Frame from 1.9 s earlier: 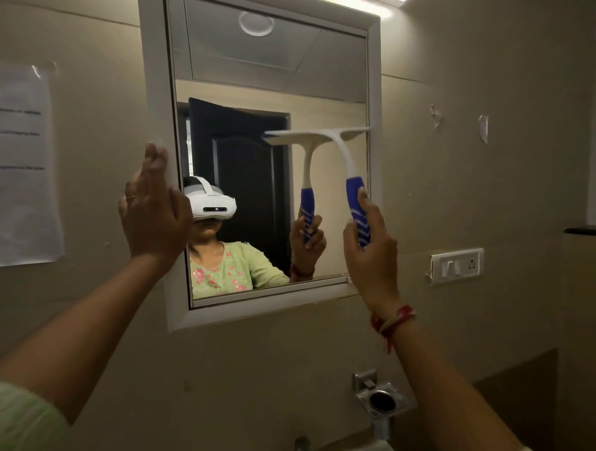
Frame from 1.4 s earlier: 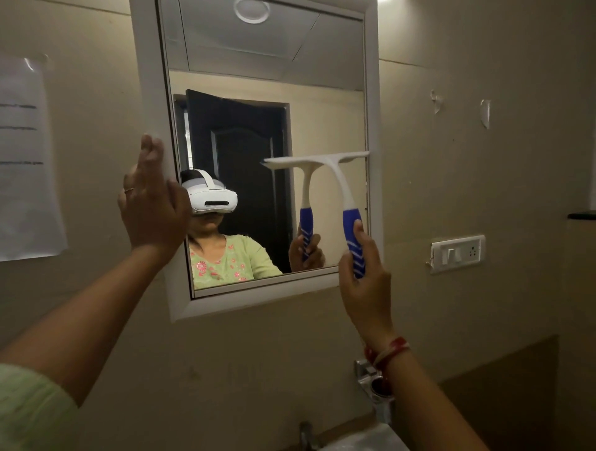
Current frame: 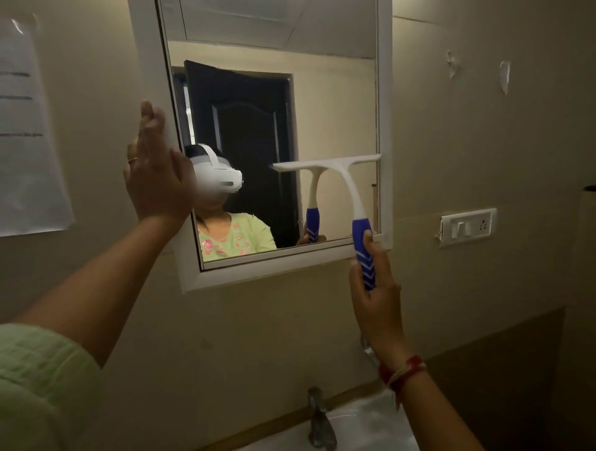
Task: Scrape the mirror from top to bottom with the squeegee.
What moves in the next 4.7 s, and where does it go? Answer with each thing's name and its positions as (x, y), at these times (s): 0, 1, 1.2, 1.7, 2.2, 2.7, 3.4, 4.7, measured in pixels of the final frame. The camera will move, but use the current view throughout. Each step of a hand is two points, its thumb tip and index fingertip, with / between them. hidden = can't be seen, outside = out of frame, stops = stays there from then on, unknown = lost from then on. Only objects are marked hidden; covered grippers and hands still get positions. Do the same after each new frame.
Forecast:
white squeegee with blue handle: (360, 221) (361, 230) (366, 256) (364, 243) (371, 260) (369, 287) (370, 271) (375, 284)
left hand: (172, 152)/(154, 108) (172, 155)/(157, 116) (170, 154)/(157, 117) (169, 154)/(151, 114) (171, 155)/(155, 119) (172, 156)/(159, 121) (171, 156)/(157, 121) (169, 155)/(153, 116)
right hand: (351, 265)/(365, 234) (352, 272)/(364, 245) (360, 298)/(370, 271) (357, 283)/(369, 257) (363, 302)/(375, 275) (361, 330)/(371, 302) (363, 315)/(373, 287) (374, 328)/(383, 294)

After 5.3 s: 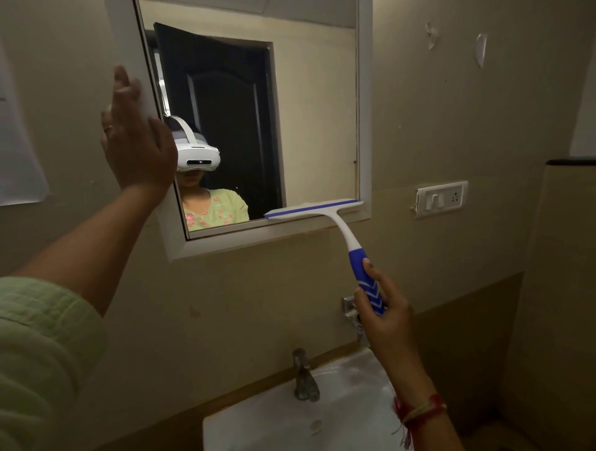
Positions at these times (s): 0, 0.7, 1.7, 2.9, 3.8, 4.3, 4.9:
white squeegee with blue handle: (357, 252) (278, 42) outside outside (241, 75) (249, 120) (255, 182)
left hand: (150, 122)/(131, 80) (152, 119)/(135, 79) (158, 119)/(137, 82) (146, 112)/(136, 81) (141, 113)/(135, 82) (140, 116)/(134, 83) (137, 118)/(135, 87)
right hand: (356, 292)/(366, 262) (284, 93)/(297, 50) outside (219, 45)/outside (231, 131)/(251, 82) (236, 175)/(258, 128) (244, 236)/(260, 191)

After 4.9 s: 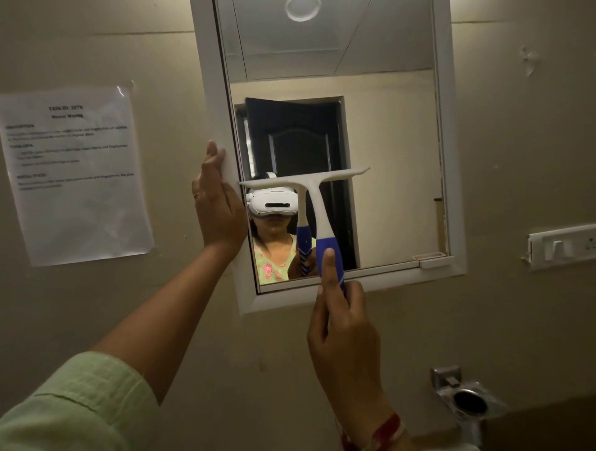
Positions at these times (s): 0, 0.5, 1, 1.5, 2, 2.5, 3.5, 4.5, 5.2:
white squeegee with blue handle: (326, 240) (331, 288) (337, 320) (336, 350) (340, 358) (359, 338) (391, 24) (372, 3) (383, 58)
right hand: (313, 299)/(331, 250) (317, 348)/(334, 296) (326, 379)/(340, 326) (318, 407)/(329, 361) (326, 419)/(335, 370) (347, 402)/(363, 350) (390, 69)/(405, 28) (369, 42)/outside (378, 101)/(397, 50)

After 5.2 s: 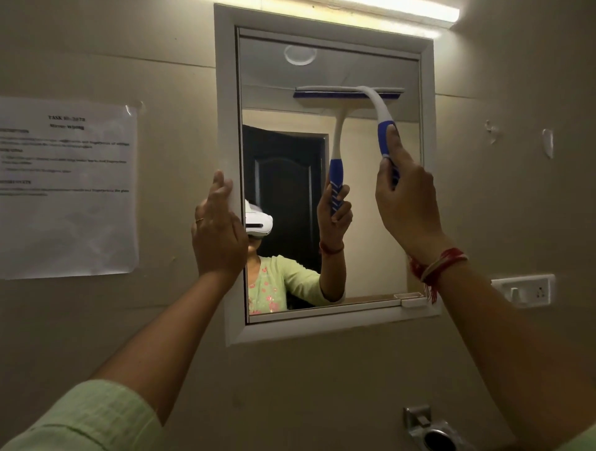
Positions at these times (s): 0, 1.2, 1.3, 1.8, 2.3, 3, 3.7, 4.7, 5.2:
white squeegee with blue handle: (386, 124) (395, 253) (394, 264) (394, 311) (397, 353) (407, 379) (428, 244) (414, 85) (412, 101)
right hand: (379, 158)/(398, 119) (387, 297)/(404, 257) (384, 308)/(401, 268) (387, 358)/(402, 315) (387, 407)/(400, 362) (404, 438)/(412, 386) (435, 284)/(442, 252) (411, 114)/(426, 90) (407, 131)/(426, 100)

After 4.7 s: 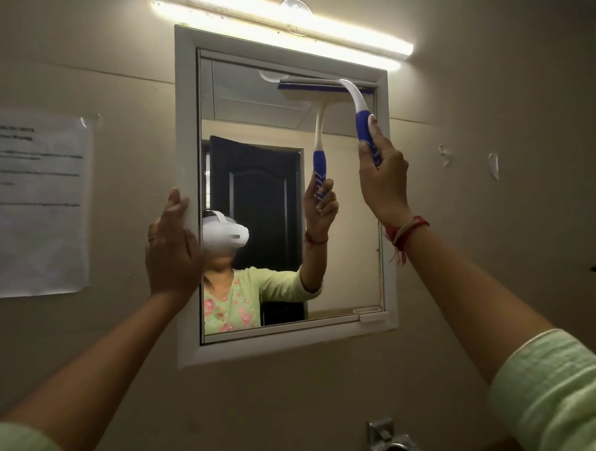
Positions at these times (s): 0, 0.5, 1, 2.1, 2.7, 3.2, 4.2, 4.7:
white squeegee with blue handle: (363, 114) (362, 128) (365, 162) (367, 272) (371, 329) (375, 360) (384, 387) (393, 380)
right hand: (361, 140)/(375, 119) (358, 155)/(375, 128) (360, 192)/(379, 163) (360, 310)/(375, 276) (364, 376)/(379, 339) (369, 409)/(384, 366) (385, 444)/(398, 394) (391, 436)/(399, 391)

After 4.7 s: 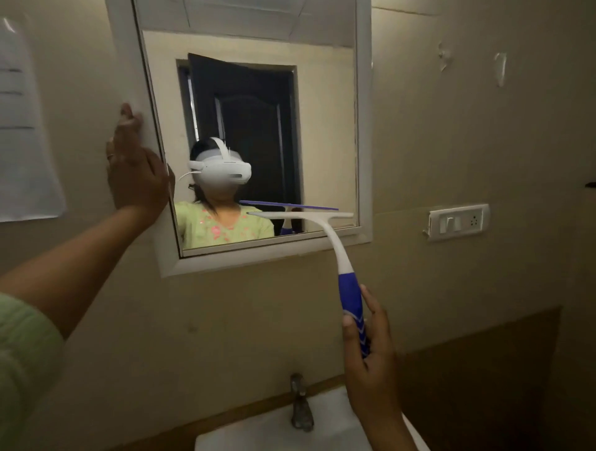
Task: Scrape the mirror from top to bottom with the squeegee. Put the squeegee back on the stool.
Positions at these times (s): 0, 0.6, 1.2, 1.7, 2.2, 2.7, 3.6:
white squeegee with blue handle: (347, 276) (317, 308) outside outside outside outside outside
left hand: (141, 149)/(135, 114) (134, 151)/(131, 119) outside outside outside outside outside
right hand: (341, 319)/(352, 285) (324, 356)/(326, 319) outside outside outside outside outside

